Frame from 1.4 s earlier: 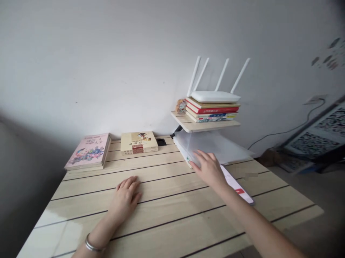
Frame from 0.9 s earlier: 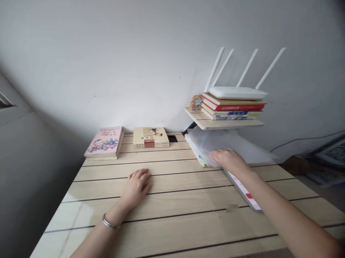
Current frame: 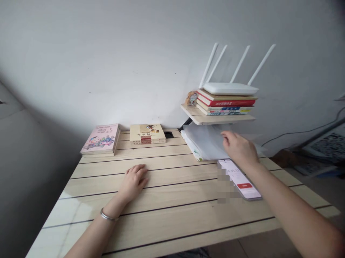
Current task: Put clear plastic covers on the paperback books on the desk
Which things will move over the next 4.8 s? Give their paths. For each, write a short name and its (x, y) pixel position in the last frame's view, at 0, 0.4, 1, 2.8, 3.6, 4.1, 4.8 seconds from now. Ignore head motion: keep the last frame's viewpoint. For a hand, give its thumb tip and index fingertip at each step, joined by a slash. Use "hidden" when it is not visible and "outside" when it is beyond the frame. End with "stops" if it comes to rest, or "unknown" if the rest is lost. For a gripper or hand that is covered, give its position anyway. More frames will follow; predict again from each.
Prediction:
clear plastic book cover: hidden (208, 144) (174, 161) (146, 187) (140, 195) (139, 190) (139, 190)
clear plastic book cover: hidden (211, 144) (178, 160) (202, 159) (217, 166) (231, 148) (224, 141)
left hand: (146, 178)/(148, 172) (149, 174)/(152, 170) (162, 166)/(161, 164) (132, 216)/(138, 199) (114, 220)/(123, 207) (114, 219)/(123, 207) (153, 225)/(163, 207)
right hand: (226, 139)/(221, 135) (203, 156)/(195, 153) (174, 188)/(166, 185) (221, 154)/(217, 151) (235, 163)/(232, 159) (249, 155)/(247, 150) (234, 140)/(234, 139)

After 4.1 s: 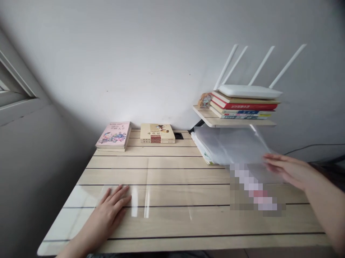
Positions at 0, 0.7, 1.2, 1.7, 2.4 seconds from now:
clear plastic book cover: (245, 154) (238, 146) hidden hidden hidden
left hand: (122, 209)/(131, 199) (159, 220)/(169, 204) (178, 207)/(178, 191) (173, 207)/(173, 185) (173, 203)/(172, 183)
right hand: (266, 163)/(264, 157) (250, 145)/(249, 144) (172, 145)/(168, 139) (165, 140)/(164, 134) (168, 127)/(165, 125)

